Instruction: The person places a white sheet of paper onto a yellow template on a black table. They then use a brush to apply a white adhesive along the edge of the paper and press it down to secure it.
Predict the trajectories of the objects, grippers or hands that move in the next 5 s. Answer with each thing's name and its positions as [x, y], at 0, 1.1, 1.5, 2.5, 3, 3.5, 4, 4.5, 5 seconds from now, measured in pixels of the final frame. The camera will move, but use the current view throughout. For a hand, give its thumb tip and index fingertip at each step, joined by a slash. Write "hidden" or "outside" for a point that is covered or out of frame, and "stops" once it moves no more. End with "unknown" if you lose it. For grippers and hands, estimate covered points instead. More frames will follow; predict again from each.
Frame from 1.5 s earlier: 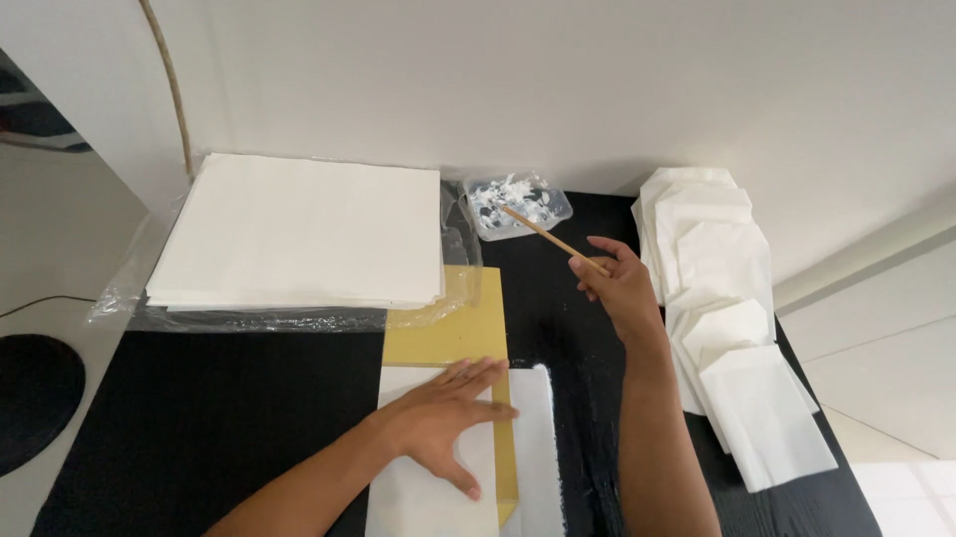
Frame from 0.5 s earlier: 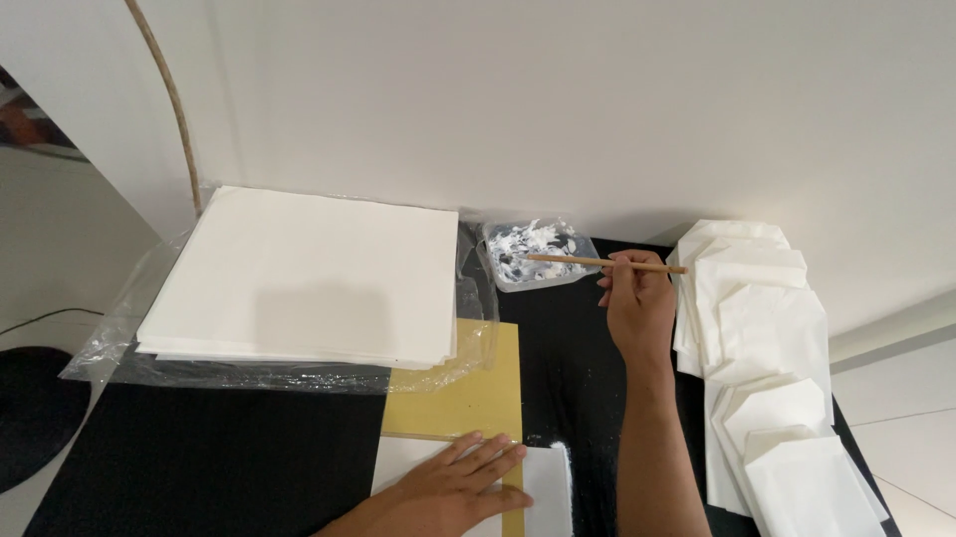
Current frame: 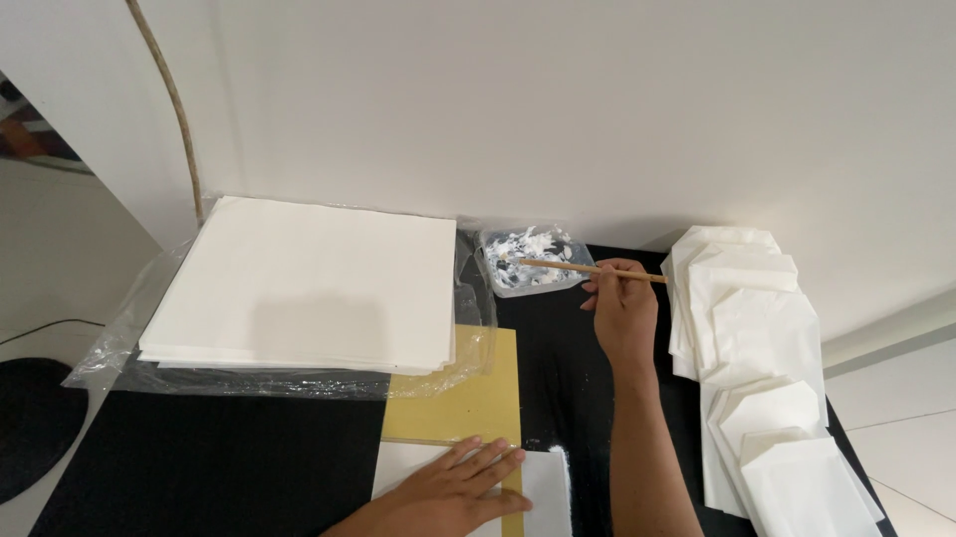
wooden-handled glue brush: [590, 270] [615, 274] [628, 277] [606, 277] [605, 282] [657, 293] [679, 284] [696, 396] [686, 407]
left hand: [491, 528]/[528, 506] [490, 523]/[524, 505] [491, 530]/[525, 505] outside/[525, 507] outside/[525, 505] outside/[527, 507] outside/[528, 507] outside/[532, 502] outside/[542, 498]
right hand: [611, 267]/[595, 271] [650, 277]/[634, 274] [659, 279]/[641, 274] [624, 280]/[617, 277] [628, 293]/[620, 285] [684, 295]/[673, 295] [737, 274]/[706, 289] [767, 346]/[722, 364] [709, 390]/[679, 388]

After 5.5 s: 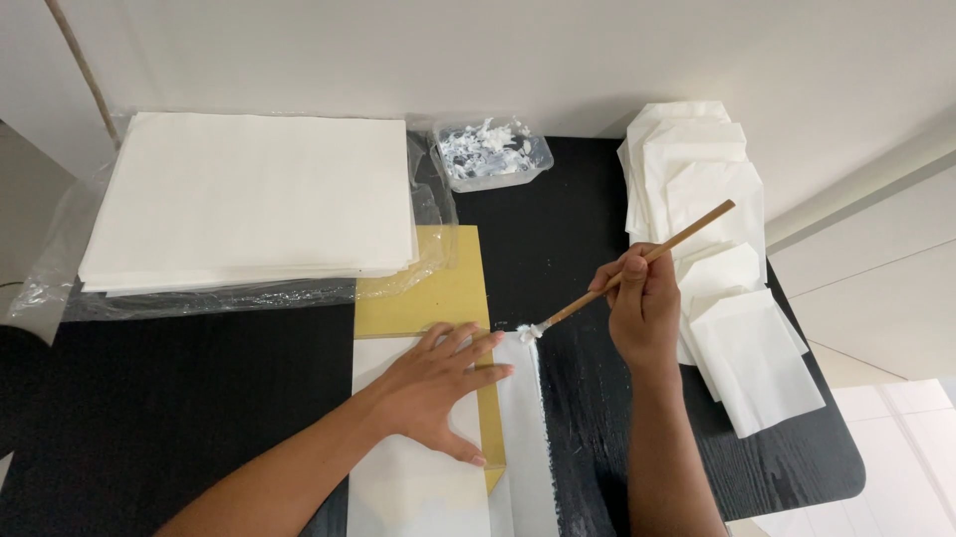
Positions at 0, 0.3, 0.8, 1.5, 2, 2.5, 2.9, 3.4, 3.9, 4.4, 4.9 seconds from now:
wooden-handled glue brush: [629, 270] [644, 274] [648, 270] [680, 324] [644, 351] [640, 349] [637, 347] [661, 365] [658, 364] [658, 361] [668, 374]
right hand: [637, 253]/[619, 266] [662, 254]/[636, 264] [669, 251]/[642, 259] [660, 322]/[645, 329] [622, 348]/[608, 353] [614, 346]/[606, 350] [615, 344]/[606, 344] [636, 354]/[619, 357] [637, 357]/[625, 357] [637, 359]/[625, 355] [654, 370]/[638, 366]

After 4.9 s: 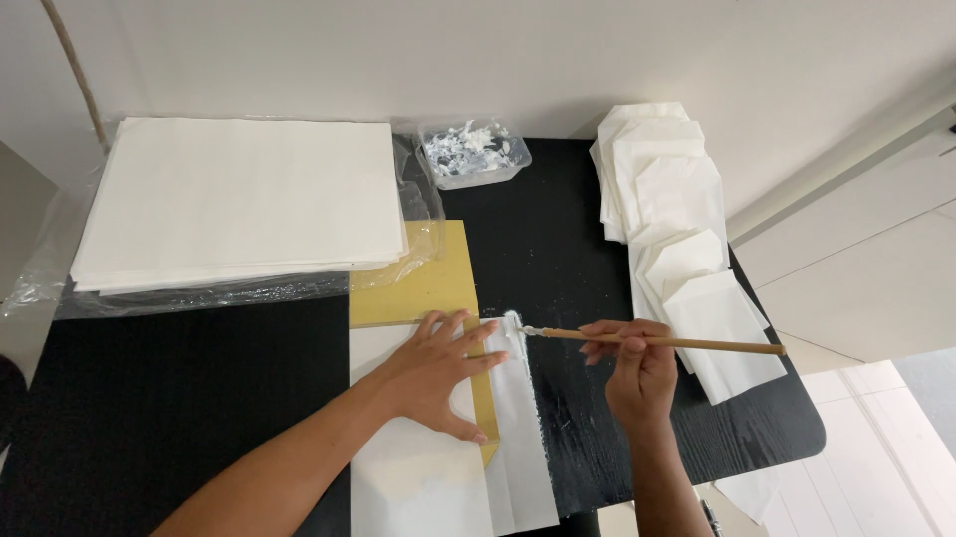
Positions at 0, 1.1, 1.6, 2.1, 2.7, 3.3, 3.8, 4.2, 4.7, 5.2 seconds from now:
wooden-handled glue brush: [647, 340] [642, 340] [631, 332] [641, 332] [646, 340] [648, 377] [648, 383] [677, 384] [679, 393] [624, 346]
left hand: [488, 439]/[511, 359] [488, 442]/[497, 336] stops
right hand: [634, 337]/[620, 336] [627, 339]/[611, 348] [620, 331]/[600, 337] [632, 328]/[609, 329] [636, 333]/[611, 339] [630, 375]/[615, 382] [643, 381]/[618, 384] [642, 376]/[636, 373] [648, 390]/[636, 394] [599, 342]/[594, 342]

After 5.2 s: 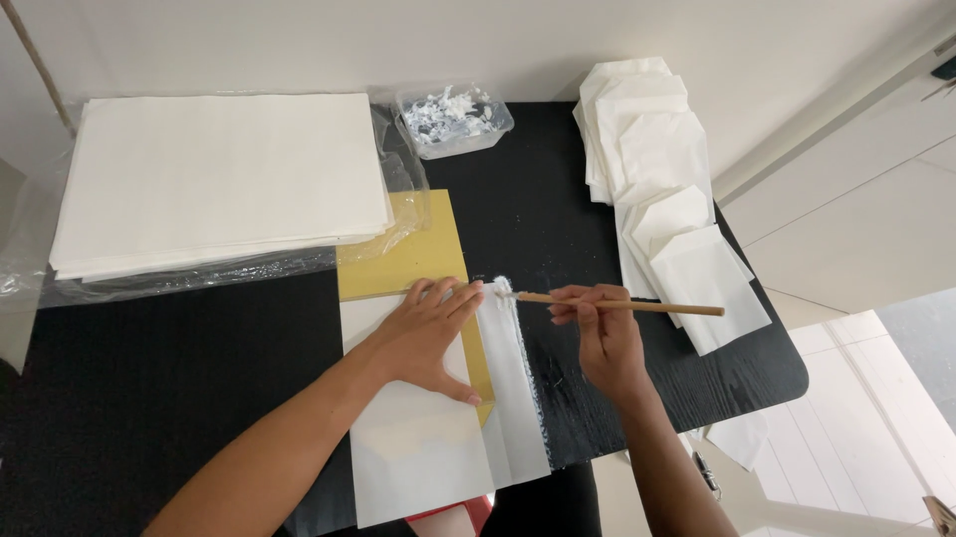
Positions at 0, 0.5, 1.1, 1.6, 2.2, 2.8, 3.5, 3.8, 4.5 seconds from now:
wooden-handled glue brush: [609, 303] [632, 303] [606, 295] [611, 302] [626, 342] [627, 363] [652, 403] [641, 387] [640, 388]
right hand: [585, 300]/[580, 301] [602, 298]/[599, 300] [578, 291]/[573, 297] [583, 308]/[578, 312] [598, 352]/[591, 359] [603, 376]/[597, 385] [609, 403]/[597, 404] [599, 379]/[594, 375] [600, 385]/[584, 402]

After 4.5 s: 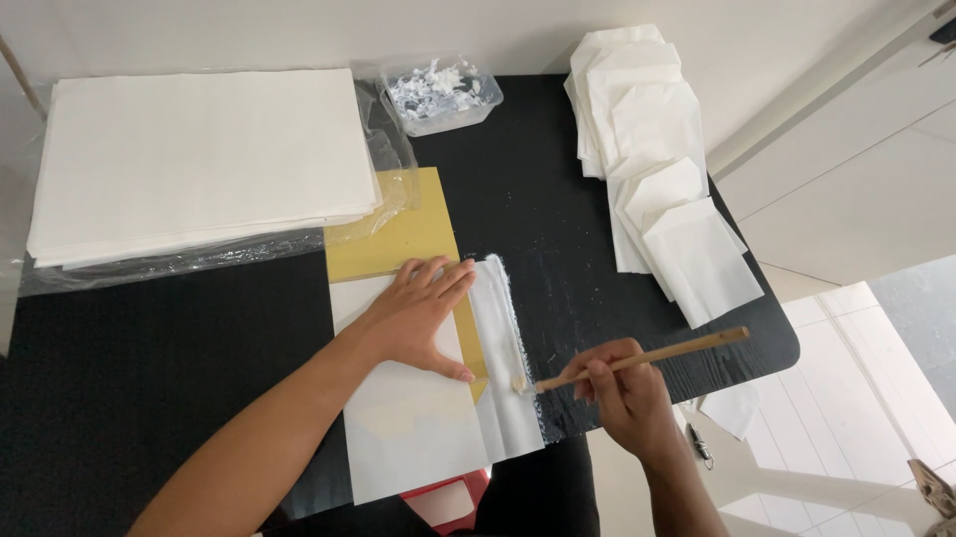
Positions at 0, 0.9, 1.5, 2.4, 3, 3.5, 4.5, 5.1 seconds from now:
wooden-handled glue brush: [633, 361] [637, 390] [648, 410] [654, 458] [723, 479] [600, 166] [507, 81] [563, 111]
right hand: [594, 360]/[578, 377] [600, 396]/[600, 411] [605, 412]/[597, 418] [590, 424]/[590, 428] [652, 453]/[642, 460] [553, 144]/[560, 142] [471, 70]/[479, 77] [558, 105]/[567, 105]

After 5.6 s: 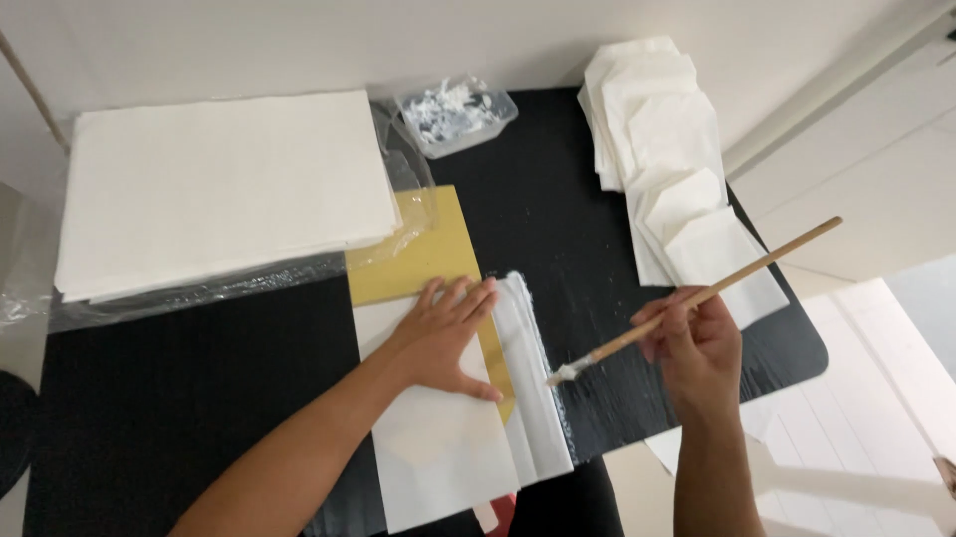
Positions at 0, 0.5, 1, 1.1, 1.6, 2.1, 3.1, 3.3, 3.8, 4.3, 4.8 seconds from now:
wooden-handled glue brush: [695, 300] [738, 473] [704, 451] [729, 458] [690, 421] [703, 428] [723, 417] [709, 413] [744, 411] [675, 405] [682, 409]
right hand: [678, 303]/[671, 297] [647, 437]/[656, 439] [630, 442]/[632, 448] [646, 445]/[644, 442] [634, 437]/[626, 441] [638, 428]/[631, 434] [675, 434]/[661, 441] [644, 408]/[633, 405] [677, 416]/[661, 414] [632, 429]/[611, 425] [632, 421]/[613, 424]

